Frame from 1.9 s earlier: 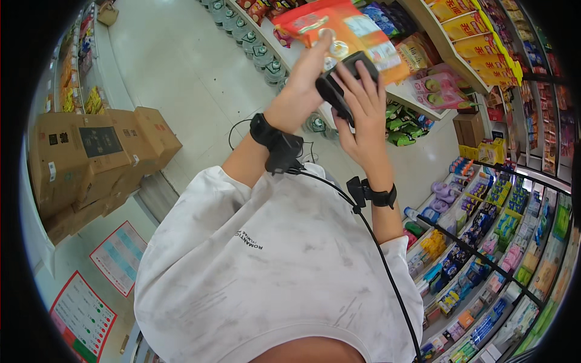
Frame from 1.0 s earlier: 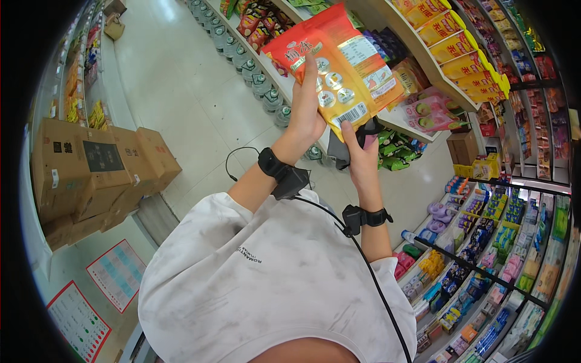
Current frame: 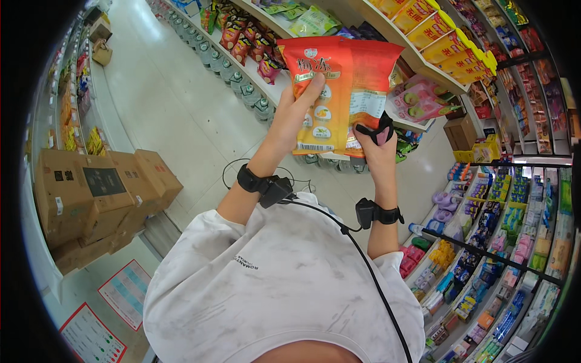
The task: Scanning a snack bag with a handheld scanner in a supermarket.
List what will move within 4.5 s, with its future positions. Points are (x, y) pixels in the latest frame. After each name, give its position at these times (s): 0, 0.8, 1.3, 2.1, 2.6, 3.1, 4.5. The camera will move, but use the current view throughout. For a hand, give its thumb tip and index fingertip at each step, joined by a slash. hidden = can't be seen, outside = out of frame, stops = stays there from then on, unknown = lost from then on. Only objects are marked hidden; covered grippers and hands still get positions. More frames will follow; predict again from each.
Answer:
orange and yellow plum jelly snack bag: (340, 93) (355, 110) (365, 113) (337, 108) (338, 100) (368, 107) (391, 120)
dark gray and pink folded cloth: (377, 132) (409, 125) (412, 130) (386, 131) (380, 132) (405, 135) (407, 144)
left hand: (316, 73)/(328, 78) (332, 83)/(344, 94) (345, 93)/(353, 104) (310, 77)/(328, 82) (315, 73)/(331, 76) (366, 119)/(361, 105) (395, 115)/(389, 117)
right hand: (353, 132)/(358, 114) (448, 145)/(408, 108) (400, 131)/(402, 118) (384, 130)/(375, 122) (376, 129)/(371, 123) (413, 132)/(401, 126) (407, 139)/(399, 132)

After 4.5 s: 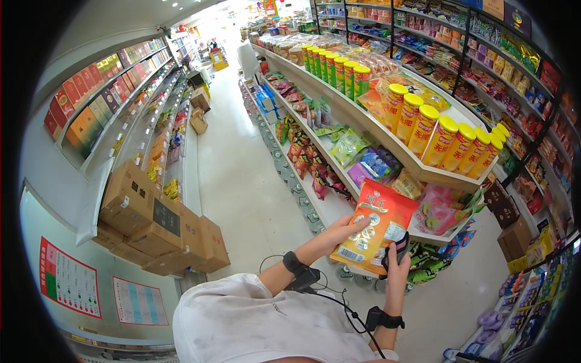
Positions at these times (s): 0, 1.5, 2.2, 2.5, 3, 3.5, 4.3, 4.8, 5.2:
orange and yellow plum jelly snack bag: (376, 227) (329, 177) (315, 153) (311, 133) (314, 129) (323, 129) (343, 134) (341, 137) (342, 139)
dark gray and pink folded cloth: (397, 251) (372, 186) (346, 161) (315, 156) (321, 152) (329, 152) (338, 162) stops
left hand: (370, 220)/(374, 225) (312, 161)/(319, 178) (315, 131)/(315, 147) (307, 111)/(309, 125) (309, 102)/(317, 115) (319, 107)/(328, 116) (324, 133)/(336, 133) (329, 135)/(339, 120) (328, 136)/(340, 127)
right hand: (394, 245)/(392, 241) (371, 176)/(375, 174) (347, 154)/(348, 154) (313, 148)/(320, 151) (318, 143)/(326, 146) (326, 143)/(332, 146) (342, 148)/(350, 152) (338, 152)/(344, 157) (338, 152)/(344, 157)

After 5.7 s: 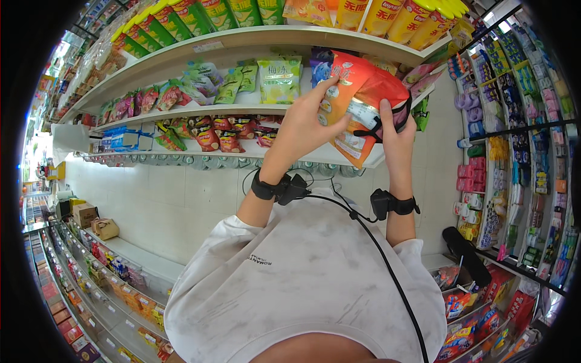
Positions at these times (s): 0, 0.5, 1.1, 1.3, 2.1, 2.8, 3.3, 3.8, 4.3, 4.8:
orange and yellow plum jelly snack bag: (361, 102) (338, 101) (360, 84) (357, 83) (352, 88) (351, 83) (353, 79) (351, 82) (348, 89) (344, 107)
dark gray and pink folded cloth: (393, 116) (360, 104) (393, 111) (414, 122) (339, 173) (350, 171) (340, 177) (341, 169) (341, 171) (384, 122)
left hand: (343, 116)/(338, 79) (363, 112)/(346, 81) (364, 104)/(357, 86) (357, 103)/(352, 75) (347, 110)/(346, 87) (349, 101)/(342, 84) (351, 91)/(342, 79) (350, 93)/(340, 81) (349, 87)/(336, 81) (312, 66)/(333, 73)
right hand: (386, 101)/(382, 99) (366, 122)/(358, 101) (409, 107)/(396, 106) (417, 112)/(419, 102) (332, 186)/(325, 147) (339, 182)/(342, 127) (333, 191)/(327, 140) (331, 185)/(327, 132) (333, 182)/(326, 149) (393, 108)/(372, 111)

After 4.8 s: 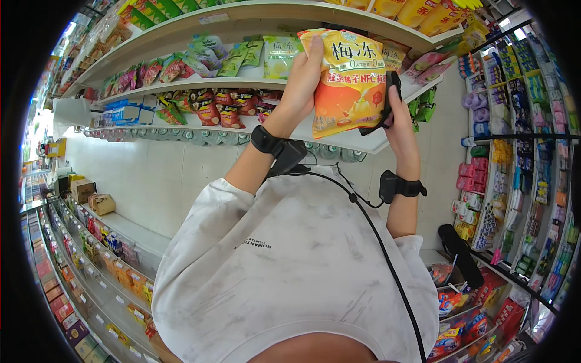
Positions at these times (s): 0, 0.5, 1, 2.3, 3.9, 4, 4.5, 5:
orange and yellow plum jelly snack bag: (348, 82) (351, 87) (353, 92) (367, 89) (360, 92) (359, 94) (373, 92) (393, 84)
dark gray and pink folded cloth: (389, 102) (395, 108) (396, 112) (420, 112) (409, 117) (405, 118) (423, 115) (438, 114)
left hand: (317, 37)/(339, 47) (321, 41)/(336, 50) (320, 45)/(339, 47) (355, 90)/(354, 77) (347, 83)/(346, 76) (348, 84)/(347, 76) (363, 87)/(361, 77) (367, 80)/(372, 88)
right hand: (398, 88)/(377, 90) (377, 102)/(374, 98) (378, 102)/(376, 95) (416, 96)/(407, 101) (409, 111)/(393, 96) (395, 112)/(383, 105) (405, 99)/(405, 92) (459, 120)/(440, 97)

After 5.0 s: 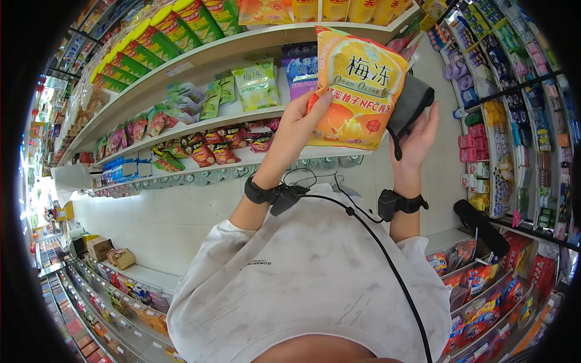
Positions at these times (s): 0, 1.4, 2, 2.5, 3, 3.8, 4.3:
orange and yellow plum jelly snack bag: (356, 91) (318, 89) (313, 91) (322, 100) (324, 91) (309, 64) (319, 88)
dark gray and pink folded cloth: (410, 104) (372, 125) (357, 131) (360, 125) (367, 113) (330, 88) (375, 98)
left hand: (329, 96)/(338, 100) (280, 85)/(297, 90) (273, 86)/(292, 85) (287, 92)/(303, 92) (292, 82)/(309, 87) (315, 85)/(310, 62) (289, 108)/(308, 94)
right hand: (433, 104)/(408, 86) (382, 112)/(364, 104) (366, 106)/(353, 103) (372, 97)/(357, 93) (359, 99)/(352, 93) (322, 122)/(324, 76) (363, 90)/(353, 81)

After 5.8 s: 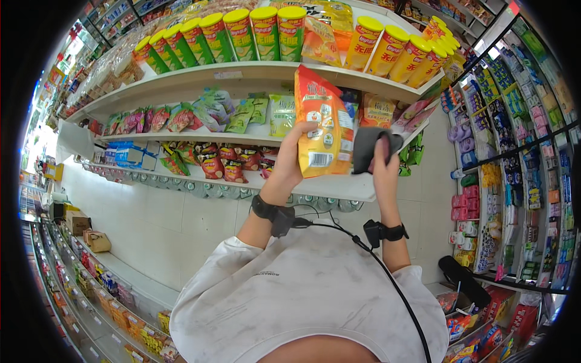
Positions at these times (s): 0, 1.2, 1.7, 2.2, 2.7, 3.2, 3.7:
orange and yellow plum jelly snack bag: (323, 125) (356, 137) (322, 36) (319, 16) (319, 33) (317, 38) (317, 38)
dark gray and pink folded cloth: (374, 148) (391, 161) (397, 160) (406, 170) (422, 183) (391, 137) (376, 122)
left hand: (313, 125)/(320, 118) (344, 166)/(340, 147) (331, 65)/(309, 50) (325, 35)/(308, 25) (324, 51)/(305, 36) (313, 104)/(302, 88) (272, 142)/(263, 132)
right hand: (378, 143)/(371, 147) (378, 152)/(375, 149) (409, 151)/(404, 149) (419, 161)/(414, 158) (433, 176)/(429, 173) (390, 131)/(392, 136) (374, 119)/(377, 120)

